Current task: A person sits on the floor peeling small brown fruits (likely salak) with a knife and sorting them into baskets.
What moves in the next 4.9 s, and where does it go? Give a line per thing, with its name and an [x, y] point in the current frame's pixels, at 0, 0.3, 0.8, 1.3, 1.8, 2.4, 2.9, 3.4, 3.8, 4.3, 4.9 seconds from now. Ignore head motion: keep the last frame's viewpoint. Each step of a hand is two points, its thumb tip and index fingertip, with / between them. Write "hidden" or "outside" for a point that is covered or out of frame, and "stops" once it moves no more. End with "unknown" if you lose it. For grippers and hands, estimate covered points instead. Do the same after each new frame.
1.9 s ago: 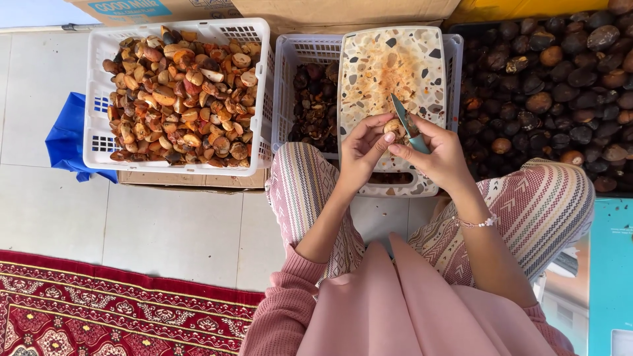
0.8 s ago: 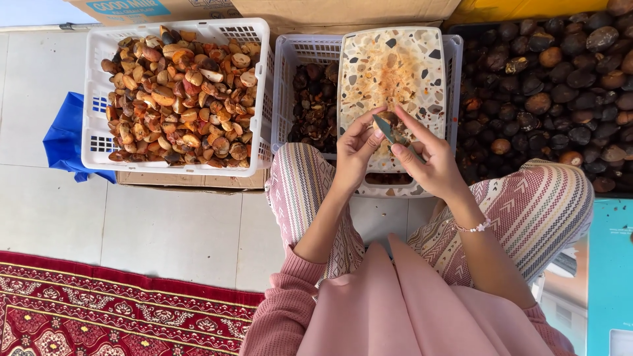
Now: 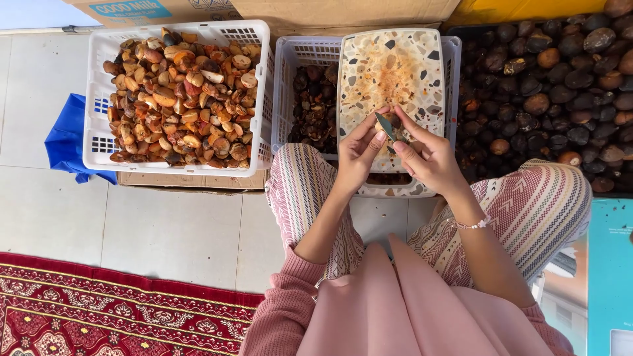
teal paring knife: [398, 140] [404, 134] [405, 148] [420, 142] [400, 143] [399, 147] [399, 147] [407, 145] [409, 148] [429, 136] [402, 139]
small round brown fruit: [389, 127] [389, 130] [392, 129] [393, 130] [391, 127] [387, 128] [388, 132] [388, 130] [386, 131] [368, 127] [380, 126]
left hand: [384, 133]/[385, 107] [389, 138]/[387, 112] [388, 140]/[383, 110] [389, 139]/[388, 116] [386, 136]/[387, 110] [382, 138]/[383, 111] [387, 143]/[385, 118] [385, 139]/[384, 116] [395, 139]/[388, 115] [354, 128]/[365, 113] [371, 129]/[378, 114]
right hand: [395, 144]/[392, 109] [406, 136]/[398, 115] [405, 153]/[398, 117] [415, 135]/[407, 114] [400, 146]/[394, 115] [398, 149]/[396, 101] [397, 145]/[388, 120] [401, 133]/[393, 115] [407, 134]/[394, 121] [430, 114]/[413, 107] [396, 139]/[397, 105]

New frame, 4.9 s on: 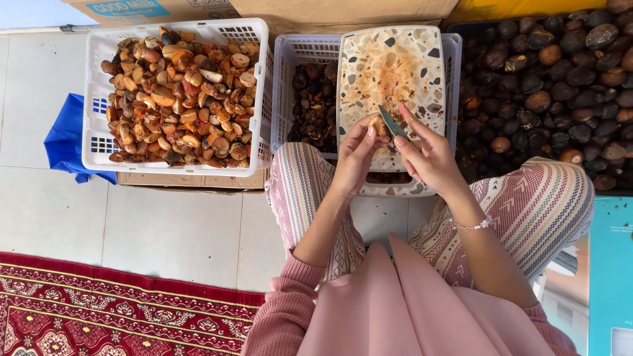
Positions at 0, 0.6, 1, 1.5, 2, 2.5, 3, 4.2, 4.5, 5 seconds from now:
teal paring knife: [404, 138] [394, 137] [408, 141] [395, 141] [390, 142] [393, 145] [395, 135] [392, 133] [399, 145] [393, 145]
right hand: [397, 139]/[399, 104] [391, 139]/[390, 110] [406, 127]/[396, 108] [389, 148]/[397, 103] [383, 145]/[388, 102] [391, 148]/[398, 104] [394, 140]/[390, 116] [391, 139]/[388, 114] [397, 139]/[389, 117] [390, 150]/[388, 118]

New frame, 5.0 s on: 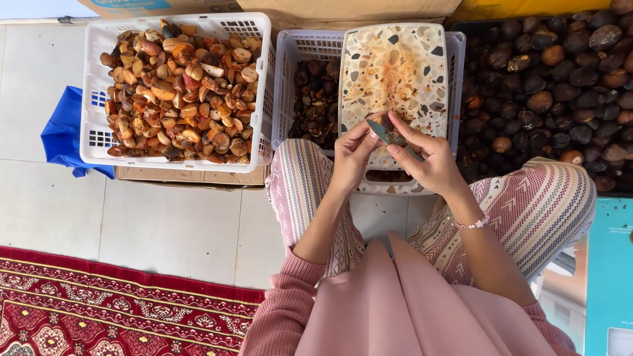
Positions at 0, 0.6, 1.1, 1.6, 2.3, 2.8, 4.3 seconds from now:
teal paring knife: [395, 143] [417, 136] [381, 147] [386, 144] [396, 145] [391, 142] [392, 131]
left hand: [378, 132]/[380, 113] [371, 129]/[378, 112] [369, 129]/[372, 109] [369, 130]/[374, 115] [381, 132]/[373, 107] [373, 129]/[368, 106] [380, 132]/[375, 111]
right hand: [391, 148]/[389, 116] [416, 123]/[409, 106] [377, 151]/[381, 110] [381, 146]/[384, 109] [395, 140]/[389, 116] [387, 148]/[392, 109] [390, 138]/[386, 112]

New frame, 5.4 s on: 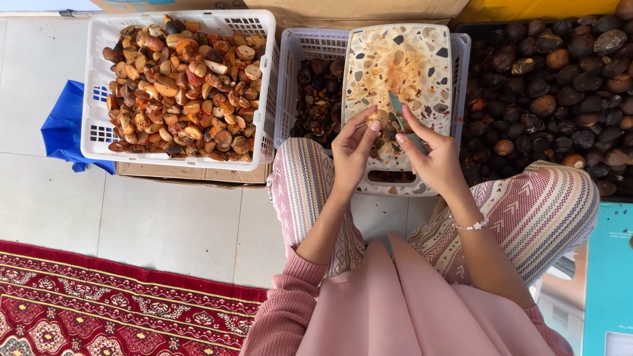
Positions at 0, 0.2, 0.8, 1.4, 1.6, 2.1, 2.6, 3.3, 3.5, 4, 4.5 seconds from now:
teal paring knife: [408, 130] [410, 127] [406, 128] [407, 158] [407, 142] [421, 148] [406, 155] [407, 149] [406, 148] [413, 152] [409, 147]
small round brown fruit: [378, 121] [377, 121] [343, 113] [347, 135] [370, 143] [391, 142] [392, 141] [395, 136] stops
left hand: [377, 127]/[374, 109] [368, 121]/[375, 109] [342, 115]/[340, 109] [352, 140]/[343, 127] [376, 149]/[362, 134] [397, 152]/[388, 133] [395, 148]/[390, 132] [397, 146]/[392, 131] stops
right hand: [399, 134]/[401, 102] [402, 132]/[412, 95] [401, 140]/[398, 125] [406, 168]/[405, 165] [413, 145]/[410, 145] [414, 149]/[413, 163] [403, 162]/[407, 177] [407, 152]/[408, 173] [407, 153]/[409, 173] [419, 156]/[416, 179] [417, 148]/[411, 173]

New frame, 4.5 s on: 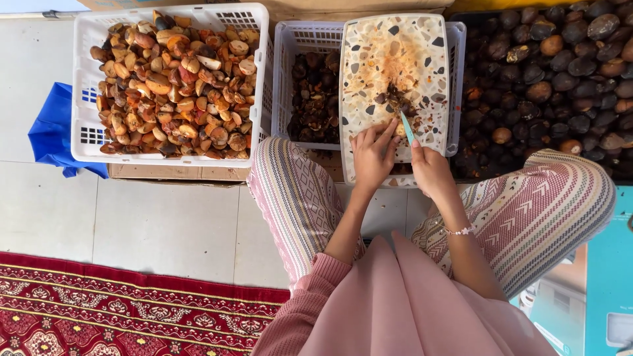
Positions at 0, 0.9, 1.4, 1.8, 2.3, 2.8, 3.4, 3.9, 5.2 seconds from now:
teal paring knife: [411, 139] [404, 136] [402, 134] [401, 134] [397, 130] [395, 127] [401, 120] [404, 137] [400, 123]
small round brown fruit: [402, 130] [397, 127] [396, 125] [394, 126] [389, 124] [389, 123] [402, 121] [399, 128] [405, 130]
left hand: [400, 136]/[397, 119] [397, 133]/[392, 118] [396, 132]/[392, 118] [392, 132]/[388, 117] [388, 132]/[384, 117] [386, 132]/[380, 118] [399, 131]/[391, 117] [403, 136]/[390, 120] [404, 136]/[397, 132]
right hand: [419, 141]/[414, 166] [409, 142]/[409, 164] [402, 140]/[409, 157] [401, 137]/[408, 155] [396, 134]/[406, 150] [393, 133]/[406, 144] [405, 126]/[411, 142] [407, 142]/[407, 122] [406, 148]/[405, 129]

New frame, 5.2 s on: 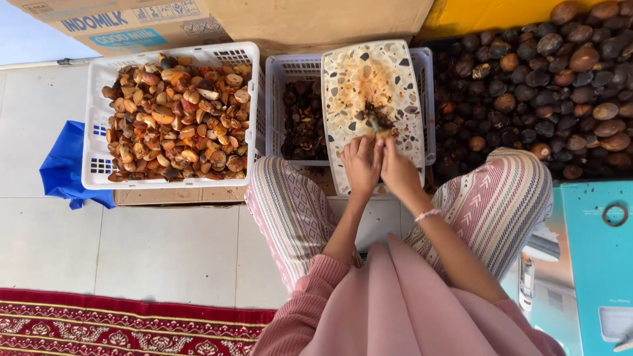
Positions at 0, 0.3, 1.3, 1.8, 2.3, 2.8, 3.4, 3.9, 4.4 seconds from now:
teal paring knife: [379, 132] [379, 129] [377, 138] [376, 143] [376, 141] [380, 149] [385, 157] [380, 162] [435, 158]
small round brown fruit: [383, 136] [380, 136] [370, 133] [368, 137] [365, 142] [365, 143] [264, 145] [188, 156] hidden
left hand: [381, 141]/[376, 139] [376, 137]/[375, 137] [378, 139]/[367, 135] [372, 137]/[367, 137] [361, 141]/[362, 139] [367, 139]/[365, 129] [266, 144]/[257, 131] [193, 149]/[172, 150] [327, 137]/[330, 137]
right hand: [386, 153]/[383, 137] [385, 149]/[382, 130] [377, 148]/[379, 127] [375, 152]/[377, 132] [381, 146]/[380, 133] [387, 144]/[376, 143] [391, 149]/[377, 151] [385, 151]/[372, 156] [425, 156]/[423, 159]

